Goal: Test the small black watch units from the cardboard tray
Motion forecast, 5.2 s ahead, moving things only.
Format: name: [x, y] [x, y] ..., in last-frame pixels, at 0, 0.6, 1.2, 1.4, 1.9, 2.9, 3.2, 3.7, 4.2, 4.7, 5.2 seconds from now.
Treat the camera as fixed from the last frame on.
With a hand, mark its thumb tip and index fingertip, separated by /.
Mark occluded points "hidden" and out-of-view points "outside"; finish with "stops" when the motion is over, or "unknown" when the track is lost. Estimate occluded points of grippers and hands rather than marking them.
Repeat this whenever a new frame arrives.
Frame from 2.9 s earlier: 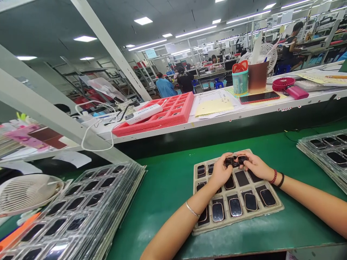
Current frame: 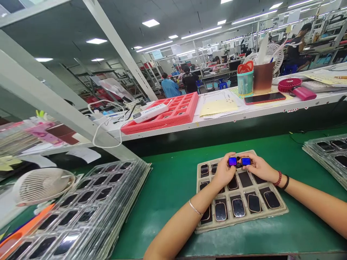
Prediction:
left hand: [233, 168]/[235, 154] [235, 165]/[236, 155] [236, 163]/[237, 159] [236, 161]/[237, 160] [235, 163]/[236, 159] [233, 165]/[235, 155] [233, 165]/[235, 156] [233, 162]/[236, 157] [234, 161]/[237, 158] [232, 161]/[237, 156] [233, 164]/[237, 155]
right hand: [246, 168]/[238, 157] [247, 167]/[238, 158] [246, 163]/[239, 160] [246, 162]/[239, 162] [246, 163]/[239, 157] [246, 167]/[238, 156] [245, 166]/[238, 159] [244, 164]/[239, 162] [244, 164]/[241, 165] [244, 167]/[243, 166] [245, 166]/[242, 163]

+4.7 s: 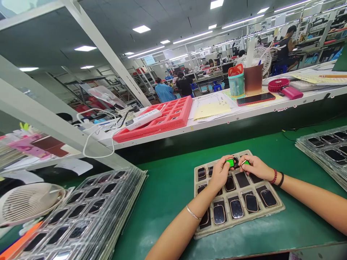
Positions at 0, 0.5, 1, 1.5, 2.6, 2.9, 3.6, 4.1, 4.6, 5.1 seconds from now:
small black smartwatch unit: [230, 163] [231, 162] [230, 162] [230, 162] [229, 163] [227, 158] [223, 154] [230, 160] [232, 163] [233, 163]
small black smartwatch unit: [245, 164] [246, 164] [244, 160] [242, 160] [243, 162] [243, 156] [249, 149] [243, 159] stops
left hand: [229, 162]/[234, 157] [230, 165]/[234, 156] [231, 169]/[234, 156] [232, 168]/[233, 156] [231, 169]/[233, 157] [233, 167]/[226, 151] [218, 151]/[229, 156] [234, 169]/[232, 156] [234, 168]/[235, 158] [233, 170]/[236, 158]
right hand: [241, 167]/[240, 167] [242, 167]/[239, 164] [243, 166]/[237, 155] [243, 167]/[236, 157] [244, 168]/[236, 160] [242, 166]/[238, 149] [251, 145]/[241, 153] [242, 166]/[237, 155] [244, 166]/[237, 159] [244, 167]/[237, 160]

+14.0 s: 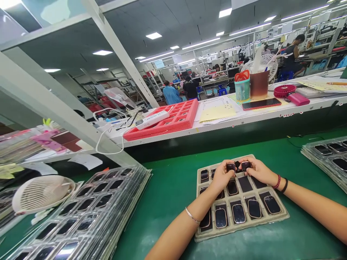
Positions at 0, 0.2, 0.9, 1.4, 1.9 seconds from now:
left hand: [234, 172]/[234, 164] [233, 173]/[234, 162] [236, 170]/[233, 157] stops

